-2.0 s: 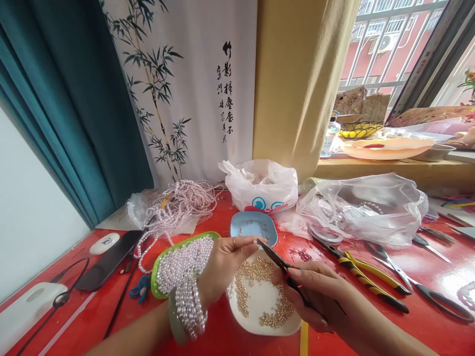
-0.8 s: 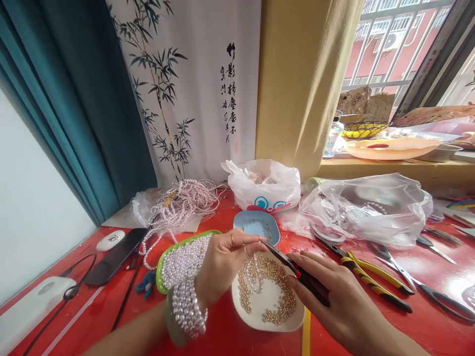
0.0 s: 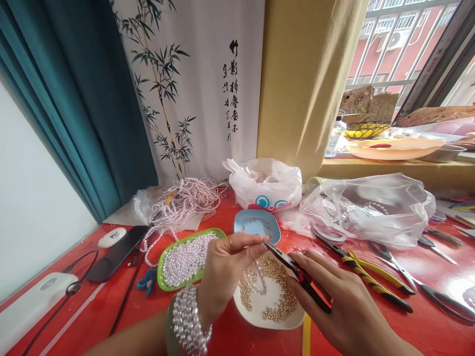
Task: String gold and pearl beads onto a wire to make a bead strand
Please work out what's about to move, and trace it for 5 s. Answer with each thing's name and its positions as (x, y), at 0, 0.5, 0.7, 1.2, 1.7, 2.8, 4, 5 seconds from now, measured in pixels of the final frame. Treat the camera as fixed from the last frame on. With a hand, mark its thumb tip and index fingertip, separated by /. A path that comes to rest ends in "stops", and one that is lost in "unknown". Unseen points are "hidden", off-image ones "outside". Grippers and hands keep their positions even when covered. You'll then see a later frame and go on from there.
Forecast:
black needle-nose pliers: (297, 270) (297, 266) (298, 265) (302, 261) (299, 265) (297, 268) (296, 276) (298, 278)
pearl and gold bead bracelet: (256, 277) (256, 272) (256, 275) (250, 265) (250, 265) (256, 261) (252, 278) (247, 284)
left hand: (267, 247)/(266, 240) (267, 246)/(264, 238) (268, 246)/(264, 238) (263, 241)/(260, 238) (264, 244)/(263, 242) (265, 246)/(262, 243) (267, 247)/(276, 256) (268, 256)/(278, 256)
right hand: (295, 276)/(283, 255) (297, 273)/(284, 249) (294, 274)/(280, 250) (300, 272)/(285, 250) (298, 274)/(282, 258) (288, 276)/(280, 273) (285, 284)/(285, 288) (301, 288)/(291, 273)

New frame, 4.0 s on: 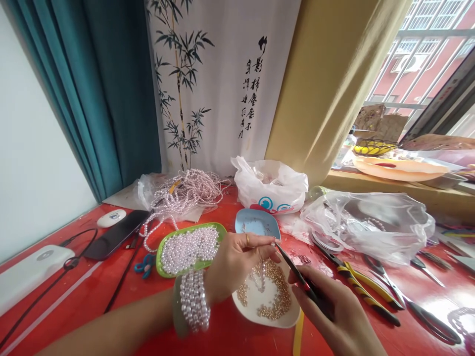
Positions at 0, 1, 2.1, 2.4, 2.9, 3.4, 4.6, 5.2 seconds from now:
black needle-nose pliers: (301, 278) (301, 281) (303, 274) (303, 274) (304, 275) (302, 275) (302, 279) (311, 273)
pearl and gold bead bracelet: (259, 275) (254, 280) (260, 266) (259, 264) (260, 268) (258, 271) (256, 272) (264, 266)
left hand: (277, 246)/(284, 256) (278, 255)/(287, 257) (274, 247)/(279, 242) (274, 247)/(280, 242) (277, 249)/(279, 244) (276, 254)/(274, 248) (270, 253)/(275, 252) (268, 248)/(275, 237)
right hand: (290, 284)/(288, 288) (303, 290)/(294, 275) (305, 283)/(298, 265) (305, 280)/(297, 264) (306, 282)/(297, 268) (302, 283)/(292, 274) (304, 289)/(292, 287) (316, 284)/(312, 270)

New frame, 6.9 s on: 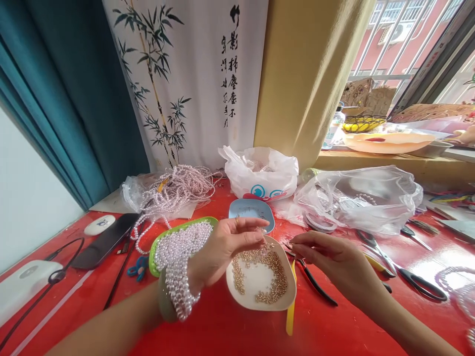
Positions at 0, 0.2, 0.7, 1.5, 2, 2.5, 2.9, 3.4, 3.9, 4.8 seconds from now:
pearl and gold bead bracelet: (292, 252) (294, 260) (277, 286) (255, 319) (255, 313) (252, 324) stops
left hand: (265, 237)/(268, 226) (267, 240)/(272, 237) outside/(291, 328) (267, 269)/(263, 267) (271, 269)/(263, 267) (259, 264)/(261, 268) (256, 241)/(256, 242) (255, 243)/(255, 244) (246, 231)/(245, 234) (211, 240)/(215, 237)
right hand: (295, 244)/(290, 252) (305, 251)/(301, 257) (271, 323)/(265, 352) (264, 229)/(260, 234) (254, 215)/(252, 222) (255, 218)/(252, 220) (264, 245)/(265, 247) (263, 245)/(263, 247) (248, 236)/(248, 243) (252, 231)/(252, 239)

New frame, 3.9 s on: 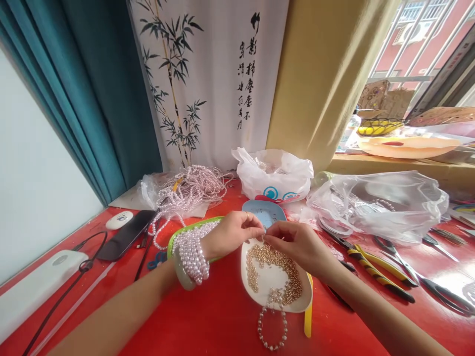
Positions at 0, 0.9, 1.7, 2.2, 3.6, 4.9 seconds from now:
left hand: (264, 232)/(263, 235) (226, 240)/(229, 237) (256, 226)/(254, 224) (264, 230)/(260, 228) (269, 230)/(270, 228) (261, 229)/(257, 225)
right hand: (266, 237)/(266, 245) (269, 233)/(270, 240) (276, 233)/(275, 240) (274, 237)/(275, 244) (274, 235)/(265, 230) (280, 243)/(280, 253)

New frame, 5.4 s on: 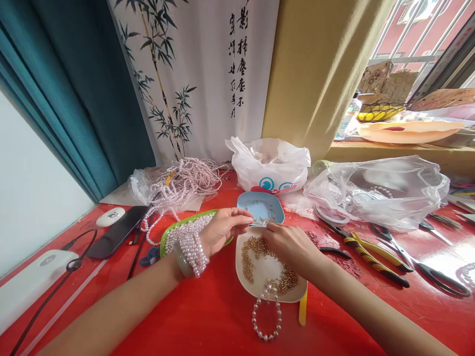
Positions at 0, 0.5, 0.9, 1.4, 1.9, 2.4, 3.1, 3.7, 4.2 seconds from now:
pearl and gold bead bracelet: (267, 316) (267, 316) (267, 316) (267, 316) (267, 316) (267, 316) (270, 318) (270, 298) (230, 267)
thin wire pin with a pearl bead: (257, 222) (258, 223) (258, 223) (260, 225) hidden hidden hidden (275, 231) (277, 237)
left hand: (254, 221)/(252, 217) (254, 221)/(253, 217) (255, 221)/(254, 215) (261, 225)/(258, 220) (262, 223)/(265, 222) (266, 228)/(270, 223) (284, 280)/(277, 282) (278, 257)/(277, 253) (274, 239)/(269, 232)
right hand: (271, 238)/(264, 238) (273, 236)/(263, 235) (267, 228)/(265, 230) (264, 226)/(261, 230) (262, 225)/(256, 221) (270, 219)/(261, 220) (275, 219)/(268, 218) (283, 234)/(282, 229) (284, 244)/(287, 233)

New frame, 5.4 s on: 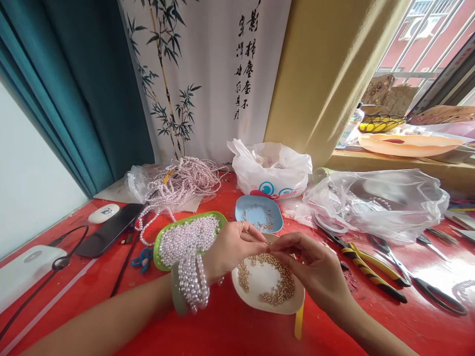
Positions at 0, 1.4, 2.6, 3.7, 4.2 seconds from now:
black needle-nose pliers: (344, 266) (344, 266) (344, 266) (315, 268) (325, 239)
thin wire pin with a pearl bead: hidden hidden hidden (269, 241) (270, 228)
left hand: (275, 248)/(263, 243) (276, 244)/(264, 236) (279, 258)/(286, 248) (269, 243)/(270, 243) (264, 235)/(269, 232)
right hand: (274, 252)/(275, 250) (273, 250)/(278, 243) (279, 250)/(283, 247) (313, 287)/(317, 257) (339, 248)/(316, 243)

